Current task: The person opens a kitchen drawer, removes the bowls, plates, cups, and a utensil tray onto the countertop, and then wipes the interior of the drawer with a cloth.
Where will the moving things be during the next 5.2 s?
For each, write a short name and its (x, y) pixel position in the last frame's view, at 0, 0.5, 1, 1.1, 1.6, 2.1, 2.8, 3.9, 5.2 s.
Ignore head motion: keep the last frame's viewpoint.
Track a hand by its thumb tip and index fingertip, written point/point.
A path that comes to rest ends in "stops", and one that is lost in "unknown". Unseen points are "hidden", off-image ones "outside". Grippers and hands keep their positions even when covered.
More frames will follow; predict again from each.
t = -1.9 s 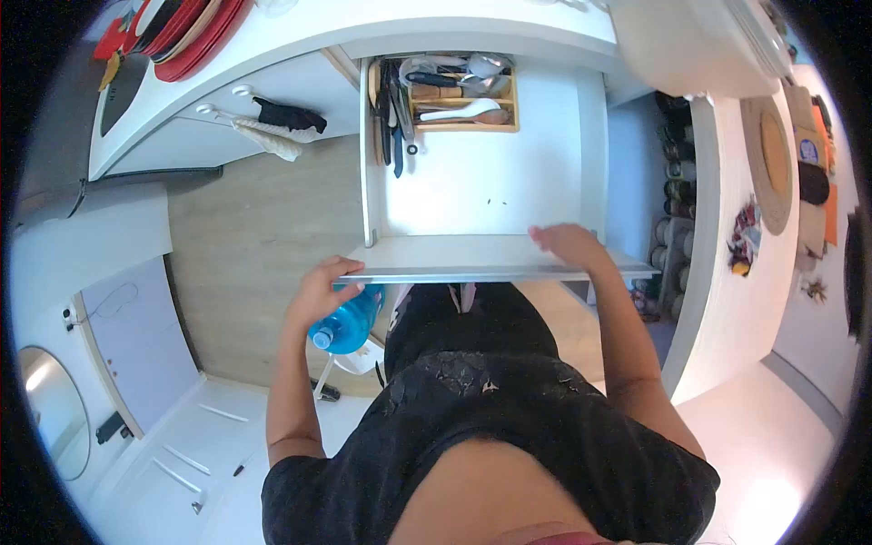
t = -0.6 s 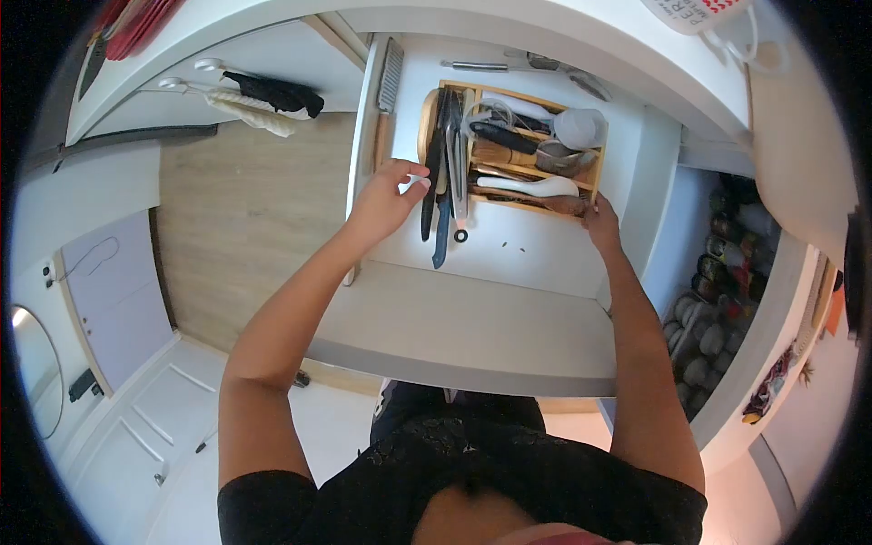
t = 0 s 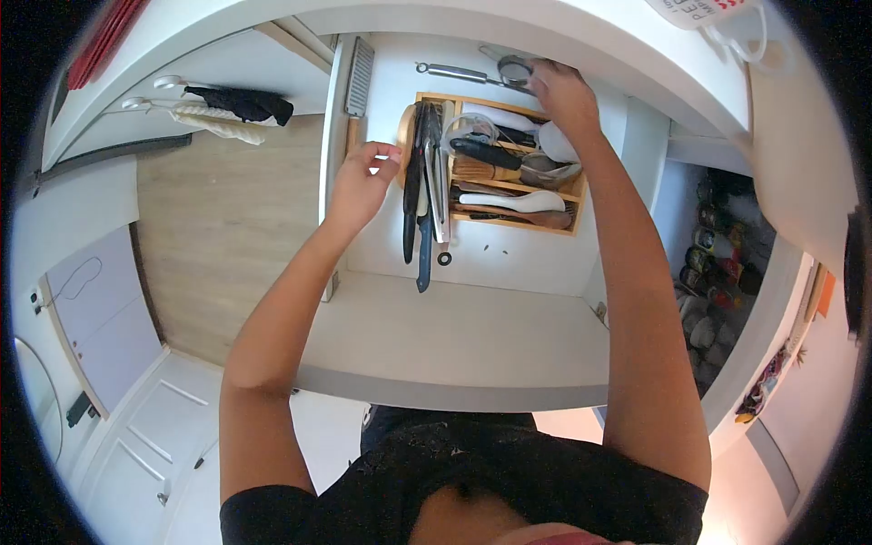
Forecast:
small metal strainer: (515, 69) (541, 77) (549, 148) (538, 147) (539, 163) stops
long metal slotted spoon: (484, 78) (496, 81) (541, 96) (540, 96) (533, 77) (521, 98) (518, 116) (504, 101) (504, 101)
flat metal grater with wooden handle: (358, 82) (358, 82) (358, 82) (358, 82) (358, 82) (358, 82) (358, 82) (365, 76) (379, 107)
left hand: (396, 156)/(394, 155) (444, 70)/(441, 62) (459, 78)/(469, 64) (457, 78)/(468, 65) (439, 78)/(447, 57) (456, 95)/(466, 83) (460, 105)/(478, 93) (374, 135)/(376, 108) (373, 171)/(366, 155)
right hand: (531, 81)/(534, 64) (543, 94)/(555, 72) (557, 149)/(559, 130) (550, 150)/(549, 125) (563, 158)/(571, 123) (596, 108)/(592, 95) (598, 136)/(592, 124) (616, 165)/(612, 164) (423, 159)/(401, 150)

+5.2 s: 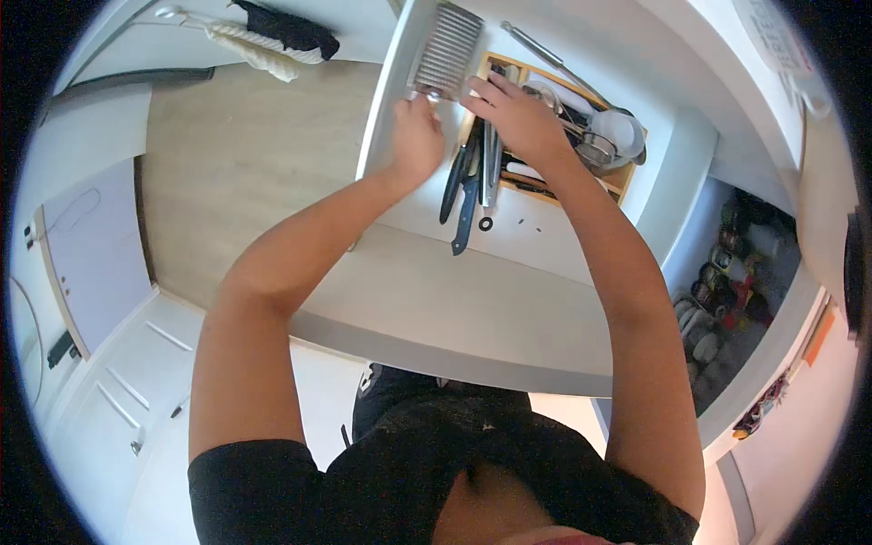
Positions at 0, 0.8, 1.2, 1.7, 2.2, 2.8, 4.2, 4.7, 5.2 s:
long metal slotted spoon: (572, 75) (572, 75) (572, 75) (564, 67) (572, 78) (571, 76) (667, 111) stops
flat metal grater with wooden handle: (447, 54) (496, 81) (508, 106) (528, 119) (551, 123) stops
left hand: (429, 118)/(425, 100) (456, 177)/(464, 135) (479, 193)/(470, 137) (497, 179)/(452, 122) (442, 87)/(457, 102) (511, 28)/(531, 20) (472, 80)/(461, 73) (473, 97)/(460, 85) (468, 97)/(484, 101)
right hand: (490, 115)/(468, 101) (626, 164)/(626, 146) (570, 169)/(566, 154) (578, 72)/(577, 66) (653, 157)/(643, 151) (650, 138)/(637, 129) (656, 146)/(645, 138) (642, 152)/(630, 141) (664, 151)/(642, 144)

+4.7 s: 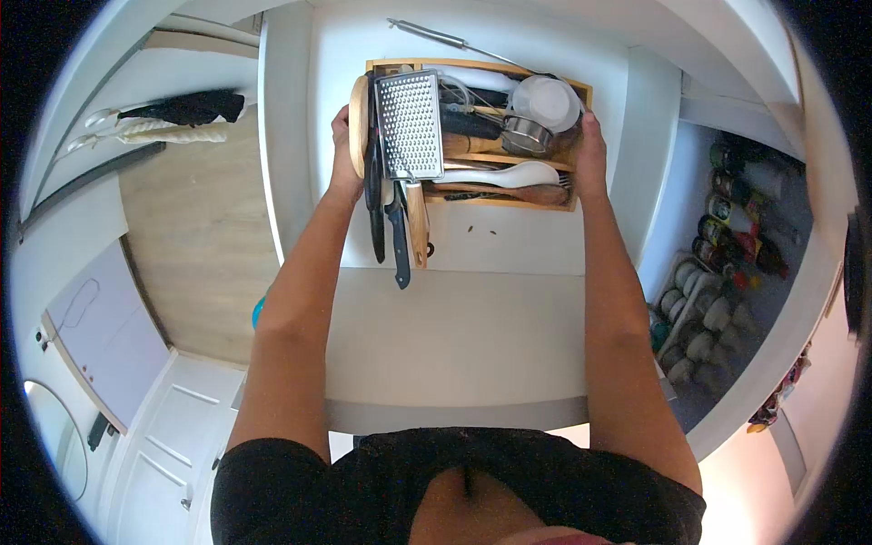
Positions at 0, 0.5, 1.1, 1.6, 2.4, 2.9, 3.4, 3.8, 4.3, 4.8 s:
wooden utensil tray: (477, 136) (472, 139) (520, 183) (542, 225) (537, 182) (571, 160) (552, 138) stops
patchwork cloth with yellow back: (774, 399) (774, 399) (774, 399) (774, 399) (774, 399) (774, 399) (774, 399) (607, 16) outside (316, 24)
left hand: (367, 117)/(357, 106) (355, 123)/(378, 118) (323, 162)/(384, 140) (400, 136)/(459, 132) (401, 112)/(441, 113) (350, 125)/(392, 113) (203, 157)/(204, 144) (179, 168)/(176, 160) (173, 162)/(178, 159) (146, 147)/(149, 149)
right hand: (588, 114)/(574, 103) (611, 108)/(587, 104) (729, 198)/(682, 165) (727, 307)/(692, 272) (686, 273)/(659, 238) (718, 244)/(702, 201) (719, 125)/(725, 98) (575, 15)/(599, 14) outside (320, 15)/(320, 10)

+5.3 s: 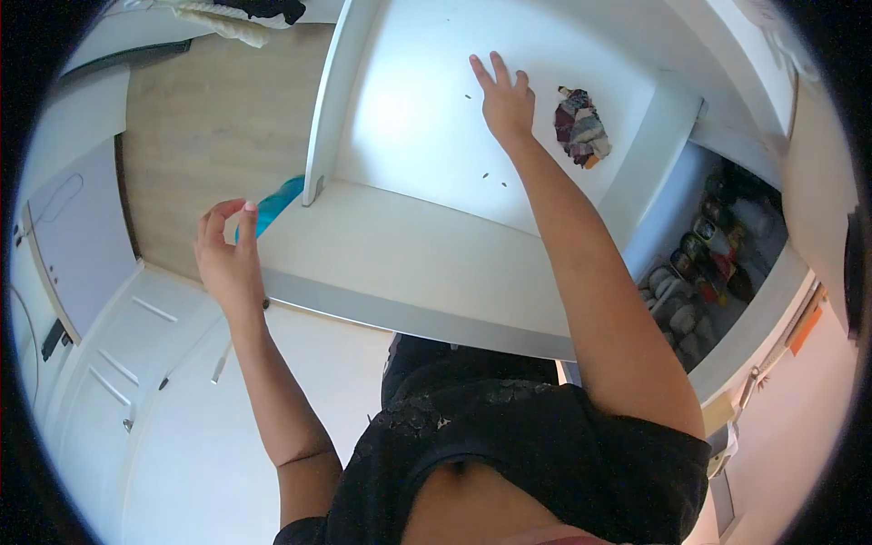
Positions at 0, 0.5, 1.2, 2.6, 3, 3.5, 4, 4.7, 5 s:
patchwork cloth with yellow back: (582, 128) (582, 128) (569, 125) (588, 14) (559, 5) (441, 91) (382, 107) (373, 124) (401, 153)
right hand: (497, 91)/(478, 61) (459, 79)/(454, 48) (581, 99)/(591, 98) (601, 25)/(604, 11) (556, 17)/(562, 5) (466, 91)/(443, 80) (403, 100)/(396, 103) (369, 152)/(352, 156) (401, 184)/(398, 188)

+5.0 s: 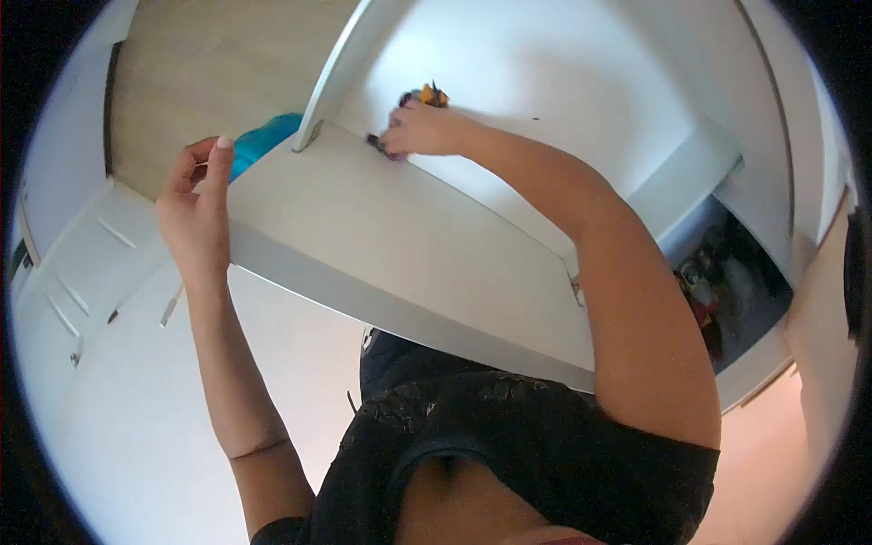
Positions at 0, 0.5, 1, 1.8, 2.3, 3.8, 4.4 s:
patchwork cloth with yellow back: (413, 112) (537, 95) (510, 163) (449, 148) (542, 154) (209, 282) (202, 305)
left hand: (225, 137)/(223, 144) (231, 140)/(226, 148) (231, 139)/(228, 144) (235, 137)/(235, 142) (229, 149)/(231, 150) (209, 286)/(208, 283) (213, 314)/(209, 315)
right hand: (404, 146)/(400, 149) (557, 111)/(536, 93) (514, 176)/(520, 144) (460, 164)/(447, 149) (549, 148)/(526, 114) (209, 284)/(211, 276) (198, 295)/(213, 288)

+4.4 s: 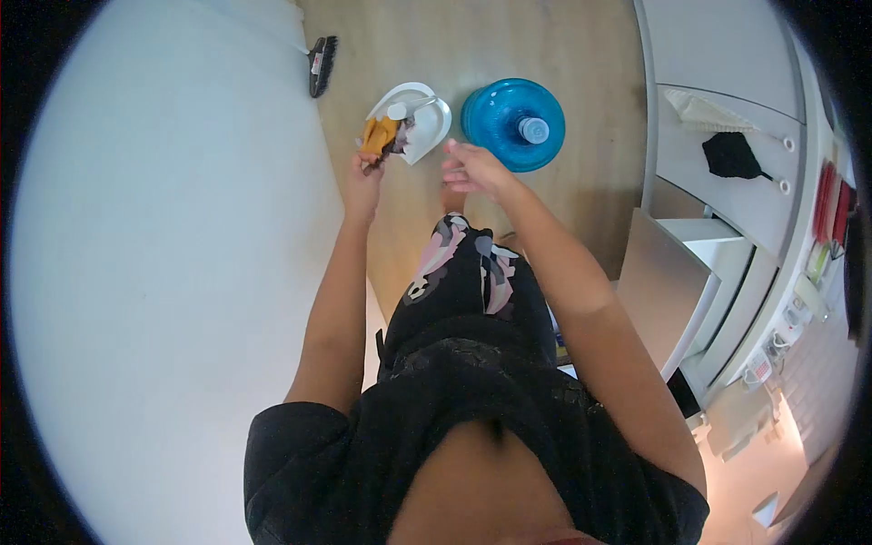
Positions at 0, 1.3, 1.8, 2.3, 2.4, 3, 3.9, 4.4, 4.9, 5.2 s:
patchwork cloth with yellow back: (383, 139) (688, 343) (680, 381) (659, 334) (665, 333) (700, 276) (672, 269) (697, 253) (720, 238) (701, 259)
left hand: (384, 165)/(376, 159) (525, 242)/(530, 224) (722, 340)/(724, 332) (710, 295)/(712, 284) (707, 294)/(711, 284) (704, 297)/(710, 286) (723, 238)/(717, 228) (709, 222)/(709, 214) (719, 231)/(714, 223) (716, 223)/(711, 214)
right hand: (448, 142)/(445, 154) (687, 360)/(690, 346) (690, 387)/(689, 381) (665, 326)/(665, 332) (670, 326)/(671, 332) (699, 267)/(704, 267) (667, 273)/(670, 267) (732, 265)/(739, 256) (719, 239)/(726, 229) (706, 266)/(708, 254)

